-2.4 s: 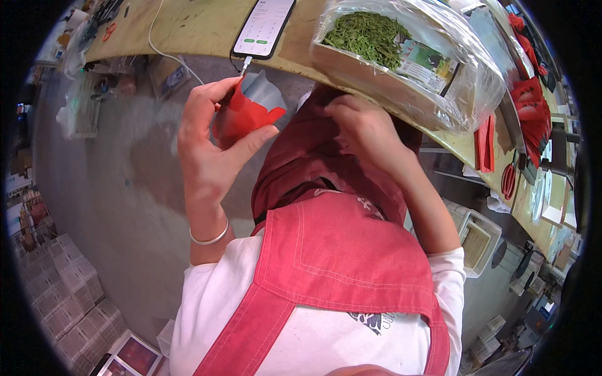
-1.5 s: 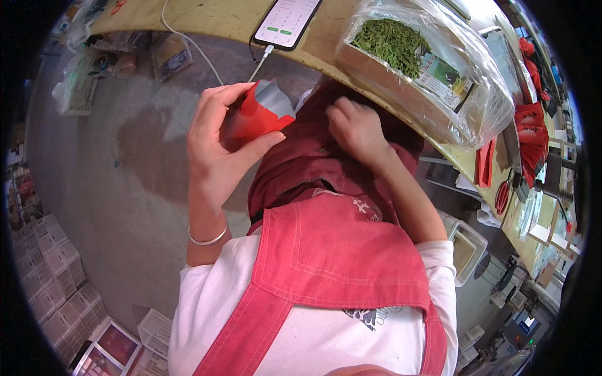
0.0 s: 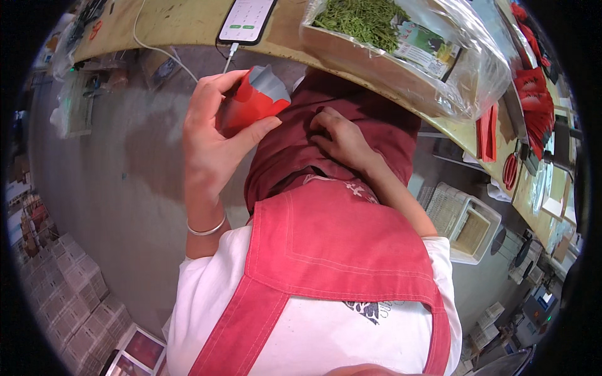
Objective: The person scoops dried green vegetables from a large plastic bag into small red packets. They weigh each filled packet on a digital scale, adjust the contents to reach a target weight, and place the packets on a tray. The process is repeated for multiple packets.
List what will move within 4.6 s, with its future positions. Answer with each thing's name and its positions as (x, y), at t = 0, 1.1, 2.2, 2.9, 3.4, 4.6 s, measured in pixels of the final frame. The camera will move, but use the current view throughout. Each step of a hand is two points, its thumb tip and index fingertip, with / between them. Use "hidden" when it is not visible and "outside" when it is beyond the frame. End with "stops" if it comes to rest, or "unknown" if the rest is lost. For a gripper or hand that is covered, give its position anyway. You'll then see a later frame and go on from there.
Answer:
red foil packet: (252, 102) (276, 53) (309, 12) (319, 8) (371, 18) (375, 4)
printed card scoop: (426, 50) (426, 50) (397, 61) (401, 55) (437, 55) (424, 41)
left hand: (270, 119)/(248, 75) (297, 74)/(276, 23) (328, 32)/outside (332, 30)/outside (372, 41)/outside (381, 28)/outside
right hand: (317, 140)/(316, 130) (446, 55)/(446, 42) (414, 53)/(410, 43) (429, 42)/(419, 39) (467, 43)/(456, 33) (445, 43)/(441, 28)

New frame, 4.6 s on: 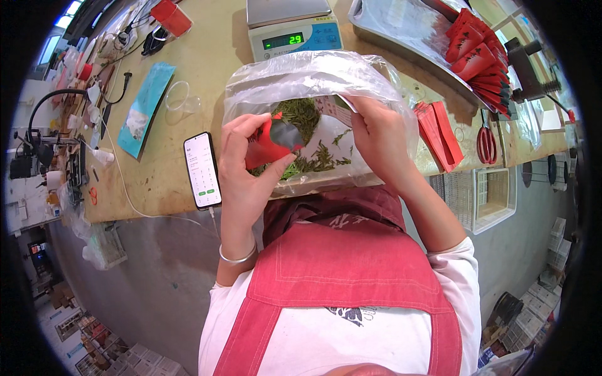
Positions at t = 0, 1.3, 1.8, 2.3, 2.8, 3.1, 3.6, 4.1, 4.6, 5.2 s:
red foil packet: (273, 142) (231, 156) (232, 158) (240, 157) (288, 149) (297, 145) (296, 138) (298, 141) (241, 144) (238, 147)
printed card scoop: (339, 110) (318, 148) (314, 148) (321, 135) (368, 130) (366, 119) (357, 106) (346, 106) (315, 114) (320, 109)
left hand: (290, 157)/(267, 118) (261, 176)/(217, 133) (262, 179)/(218, 135) (266, 178)/(229, 135) (291, 164)/(280, 125) (304, 159)/(292, 122) (306, 150)/(288, 113) (298, 156)/(286, 118) (268, 157)/(230, 122) (264, 160)/(224, 126)
right hand: (353, 111)/(342, 97) (327, 139)/(320, 134) (320, 140)/(315, 134) (335, 127)/(330, 113) (393, 123)/(383, 108) (389, 111)/(381, 97) (384, 115)/(380, 91) (381, 122)/(371, 103) (335, 114)/(326, 103) (340, 110)/(332, 100)

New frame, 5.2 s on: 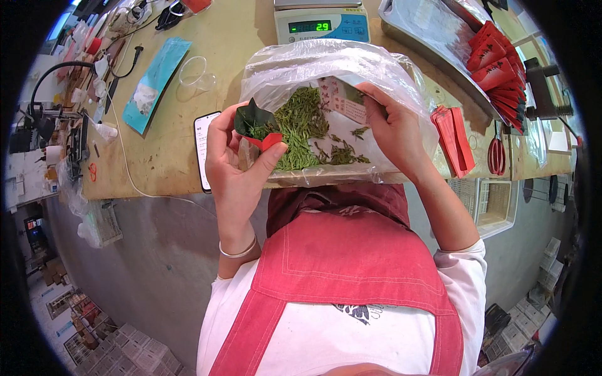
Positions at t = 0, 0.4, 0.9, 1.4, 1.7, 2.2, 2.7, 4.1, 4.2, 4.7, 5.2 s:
red foil packet: (257, 129) (259, 130) (254, 132) (256, 133) (257, 135) (285, 138) (309, 126) outside outside outside outside
printed card scoop: (343, 100) (331, 112) (326, 118) (330, 142) (331, 131) (370, 112) (372, 102) (348, 145) (354, 142) (353, 139) (350, 137)
left hand: (284, 145)/(244, 106) (286, 147)/(246, 107) (284, 150)/(242, 111) (285, 153)/(243, 111) (285, 153)/(244, 112) (300, 154)/(277, 111) (324, 145)/(305, 102) (312, 1)/outside outside outside outside
right hand: (364, 103)/(356, 92) (353, 110)/(343, 99) (347, 115)/(338, 107) (340, 134)/(333, 126) (350, 122)/(344, 109) (400, 109)/(389, 89) (411, 113)/(404, 93) (388, 161)/(377, 138) (383, 157)/(374, 136) (380, 151)/(371, 130) (380, 151)/(372, 130)

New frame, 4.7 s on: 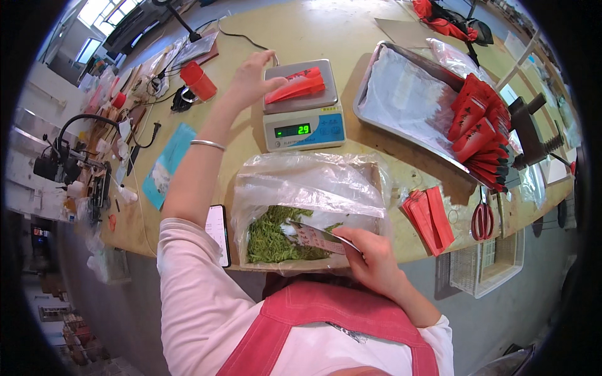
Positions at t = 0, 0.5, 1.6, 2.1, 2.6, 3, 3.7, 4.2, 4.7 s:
red foil packet: (296, 86) (296, 86) (256, 92) (181, 190) (198, 227) (194, 234) (196, 241) (214, 238) (260, 240)
printed card scoop: (322, 239) (318, 238) (340, 229) (300, 217) (292, 246) (293, 243) (307, 231) (311, 222) (321, 224)
left hand: (284, 81)/(272, 52) (288, 84)/(278, 56) (260, 92)/(254, 66) (201, 204)/(172, 181) (222, 246)/(184, 219) (215, 252)/(177, 227) (220, 257)/(180, 229) (236, 258)/(195, 226) (271, 259)/(236, 216)
right hand: (346, 247)/(336, 232) (346, 247)/(336, 232) (362, 235)/(352, 220) (323, 225)/(306, 214) (320, 240)/(307, 232) (313, 239)/(305, 231) (316, 221)/(313, 216) (327, 216)/(325, 201) (357, 222)/(350, 202)

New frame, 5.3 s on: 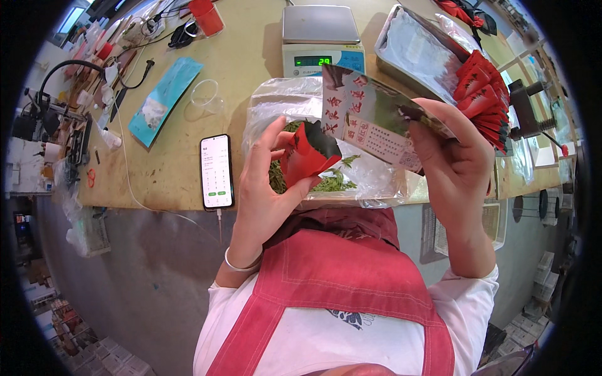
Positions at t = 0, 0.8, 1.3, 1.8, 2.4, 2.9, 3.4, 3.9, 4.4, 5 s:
red foil packet: (309, 153) (321, 13) (321, 24) (321, 24) (335, 25) (308, 9) (279, 27) (271, 34) (251, 38) (223, 71)
printed card scoop: (372, 118) (338, 161) (344, 160) (337, 158) stops
metal tray with red packets: (439, 71) (439, 71) (439, 71) (439, 71) (439, 71) (434, 62) stops
left hand: (313, 179)/(281, 119) (320, 30)/(317, 2) (312, 22)/outside (288, 23)/outside (332, 32)/(331, 8) (309, 25)/outside (276, 51)/(266, 10) (267, 57)/(254, 15) (246, 65)/(232, 18) (236, 101)/(198, 47)
right hand: (416, 129)/(409, 105) (360, 167)/(354, 146) (360, 162)/(358, 145) (353, 163)/(354, 144) (413, 102)/(409, 97) (408, 81)/(406, 70) (381, 66)/(379, 60) (382, 64)/(380, 63) (415, 65)/(410, 61) (383, 141)/(375, 123)

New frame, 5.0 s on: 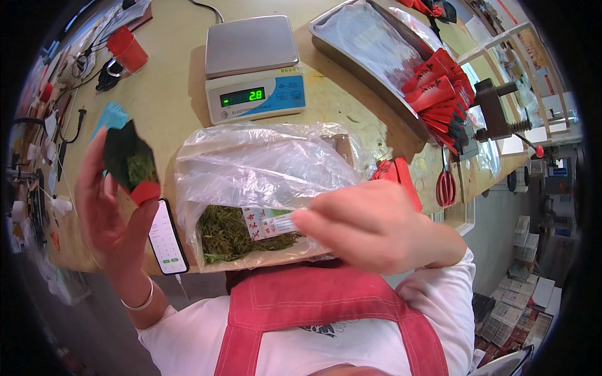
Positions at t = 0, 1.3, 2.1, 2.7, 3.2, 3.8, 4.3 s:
red foil packet: (131, 164) (114, 186) (115, 205) (220, 245) (258, 15) (247, 43) (252, 40)
left hand: (154, 198)/(98, 137) (140, 211)/(83, 166) (154, 238)/(90, 188) (236, 258)/(176, 222) (252, 32)/outside (236, 42)/outside (250, 52)/(243, 13)
right hand: (327, 219)/(315, 206) (327, 79)/(327, 76) (368, 152)/(366, 149) (294, 277)/(296, 275) (394, 201)/(398, 196) (394, 187)/(394, 183) (386, 188)/(385, 185)

